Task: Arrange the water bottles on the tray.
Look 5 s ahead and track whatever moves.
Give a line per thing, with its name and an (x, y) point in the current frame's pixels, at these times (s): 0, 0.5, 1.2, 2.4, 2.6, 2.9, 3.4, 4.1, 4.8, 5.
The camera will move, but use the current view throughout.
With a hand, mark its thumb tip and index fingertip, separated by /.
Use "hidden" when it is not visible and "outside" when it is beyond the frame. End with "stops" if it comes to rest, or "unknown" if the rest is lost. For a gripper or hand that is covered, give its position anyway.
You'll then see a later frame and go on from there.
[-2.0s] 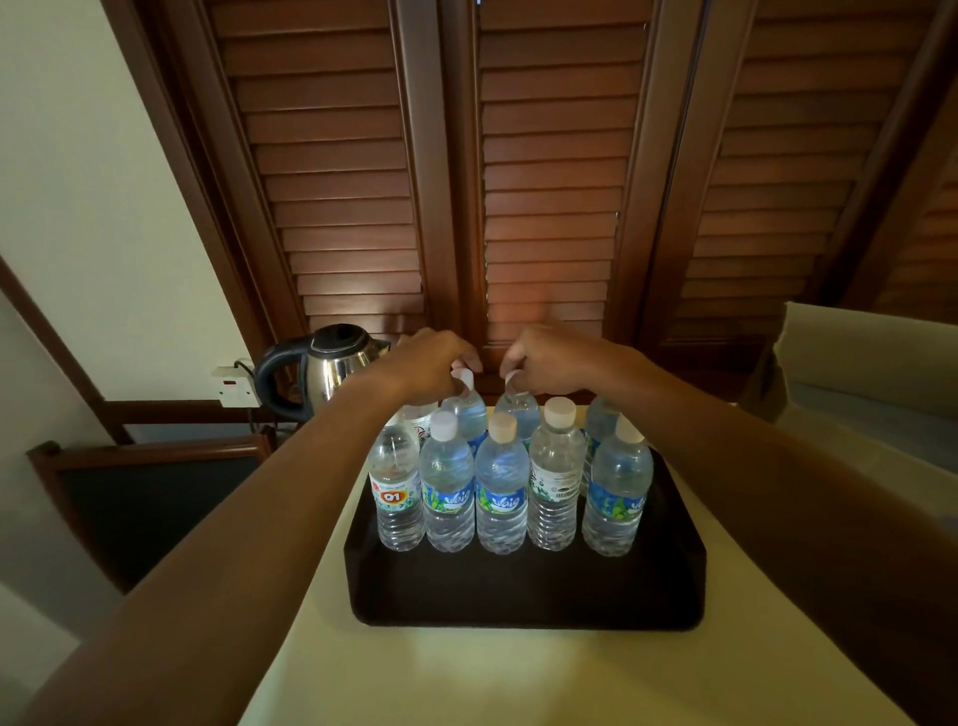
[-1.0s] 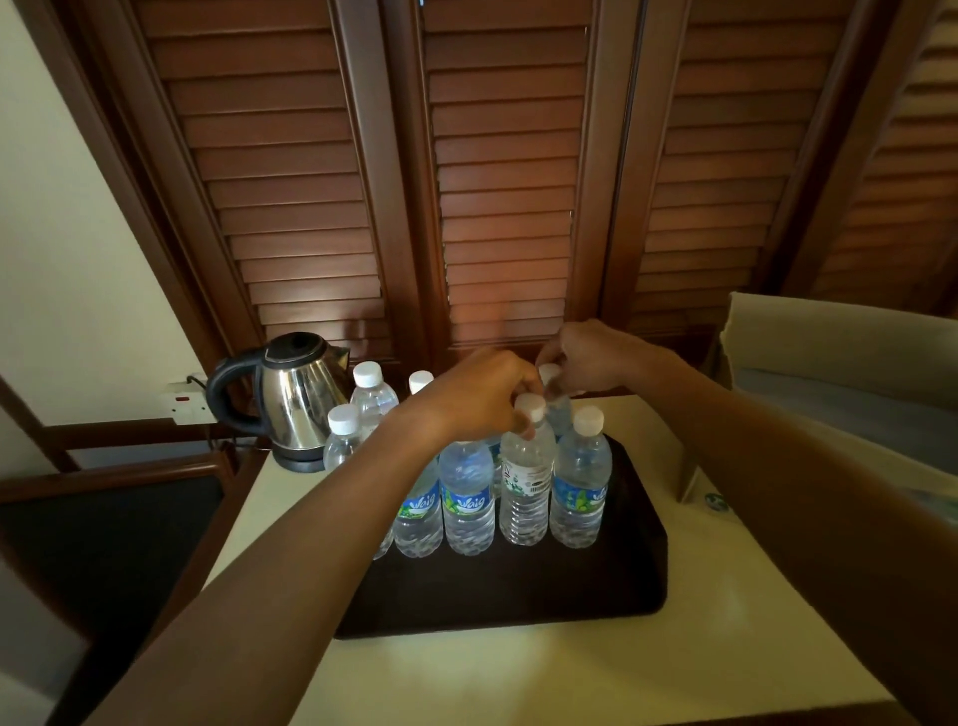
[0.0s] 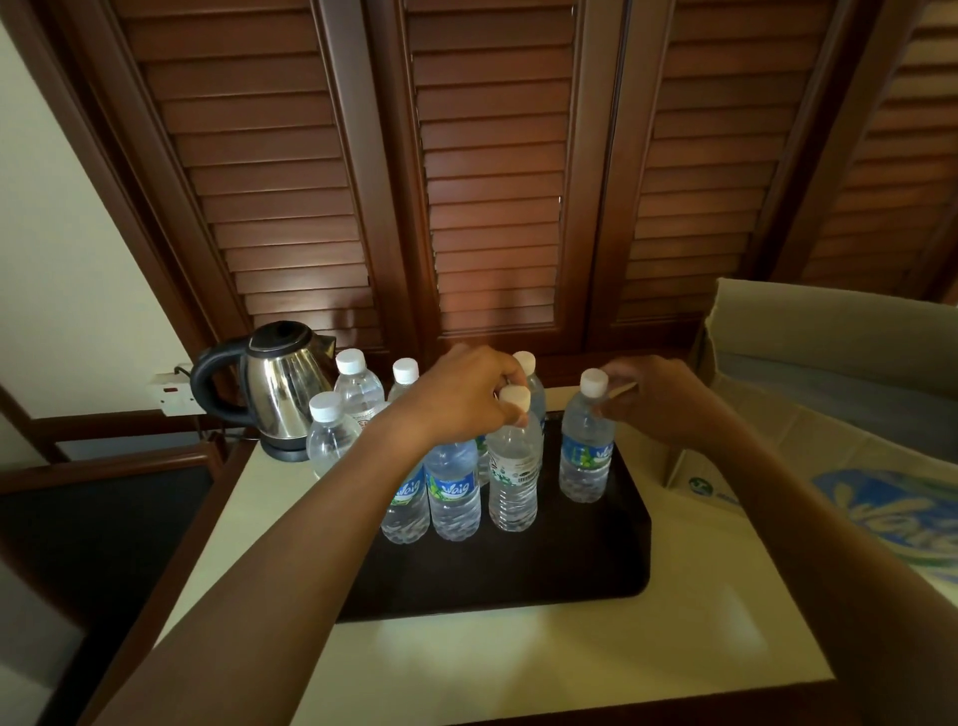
water bottle with orange 01 label: (331, 442) (331, 442) (331, 442) (331, 442) (331, 442) (331, 442) (339, 478) (338, 462) stops
blue-label water bottle: (454, 482) (454, 482) (454, 482) (482, 470) stops
white-label ribbed water bottle: (513, 466) (521, 463) (535, 461) stops
blue-label water bottle: (587, 442) (573, 420) stops
water bottle with white and red label: (358, 389) (358, 389) (358, 389) (358, 389) (358, 389) (358, 389) (340, 340) (619, 345) (598, 458) (595, 455)
left hand: (527, 420)/(525, 393) (525, 421)/(530, 389) (535, 420)/(524, 365) (477, 424)/(488, 374) (391, 379)/(388, 356) (339, 428)/(307, 394) (345, 455)/(319, 414) (502, 395)/(497, 348) (556, 417)/(539, 389) (559, 417)/(537, 390)
right hand: (591, 409)/(589, 383) (576, 393)/(571, 359) (524, 392)/(502, 360) (514, 471)/(552, 412) (477, 374)/(505, 328) (347, 370)/(347, 335) (362, 311)/(357, 282) (654, 240)/(629, 202) (611, 412)/(589, 384) (609, 409)/(586, 378)

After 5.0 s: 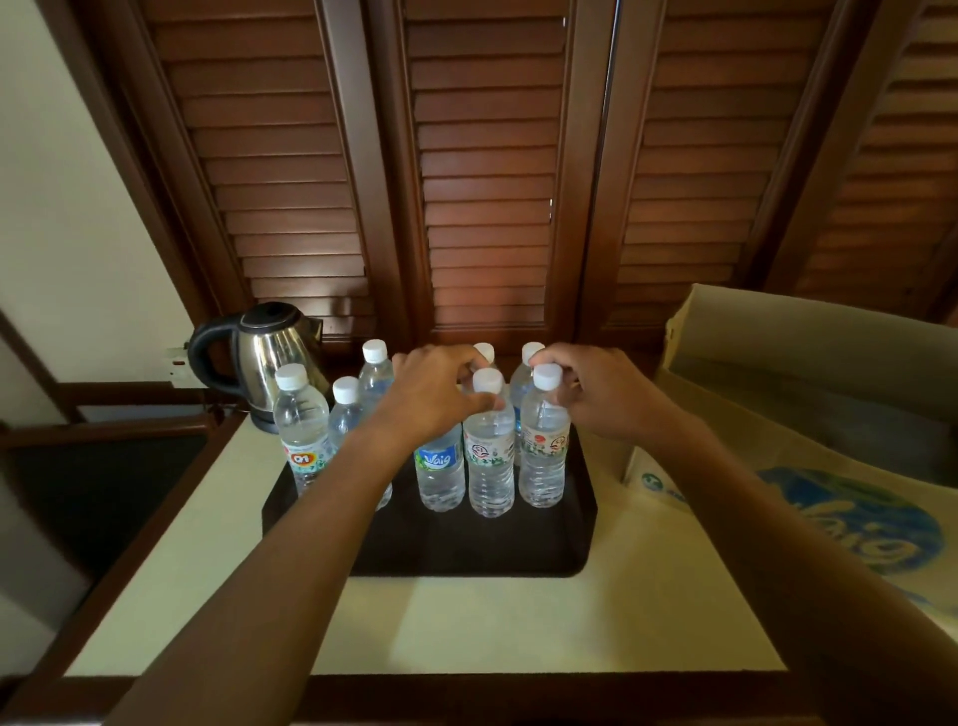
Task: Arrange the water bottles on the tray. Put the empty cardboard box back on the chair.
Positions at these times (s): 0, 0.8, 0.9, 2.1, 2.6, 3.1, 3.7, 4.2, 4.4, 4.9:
water bottle with orange 01 label: (304, 431) (304, 431) (304, 431) (304, 431) (321, 449) (324, 446) (315, 439) stops
water bottle with white and red label: (543, 440) (539, 469) stops
open cardboard box: (816, 442) (816, 442) (816, 442) (816, 442) (816, 442) (816, 442) (816, 442) (816, 442) (876, 458) (857, 426)
left hand: (504, 399)/(488, 374) (372, 363)/(359, 337) (356, 383)/(338, 348) (307, 478)/(280, 419) (331, 484)/(318, 441) (331, 486)/(319, 439) (298, 415)/(265, 349) (636, 373)/(605, 313) (722, 366)/(675, 324) (663, 366)/(654, 362)
right hand: (553, 395)/(535, 365) (454, 348)/(456, 311) (419, 371)/(417, 340) (350, 371)/(357, 341) (372, 376)/(362, 356) (367, 372)/(361, 347) (389, 330)/(388, 312) (777, 347)/(757, 331) outside outside

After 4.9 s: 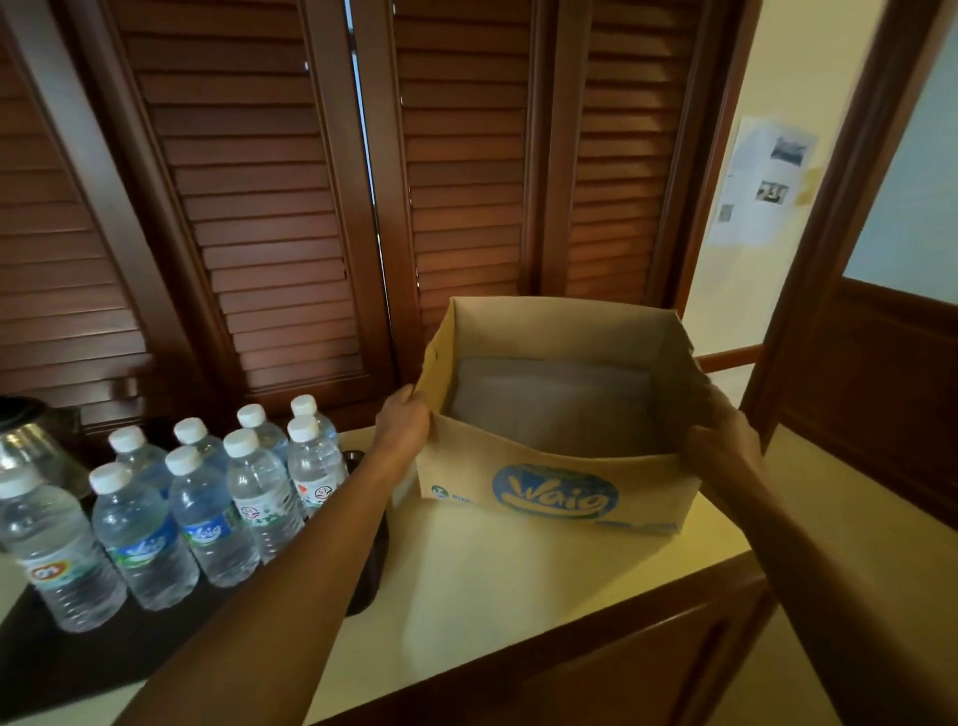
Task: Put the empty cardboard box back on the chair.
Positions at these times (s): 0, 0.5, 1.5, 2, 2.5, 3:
open cardboard box: (557, 419) (371, 231) outside outside outside outside
left hand: (419, 398)/(424, 394) (109, 263)/(143, 248) unknown
right hand: (693, 442)/(700, 376) (568, 296)/(584, 208) outside outside outside outside

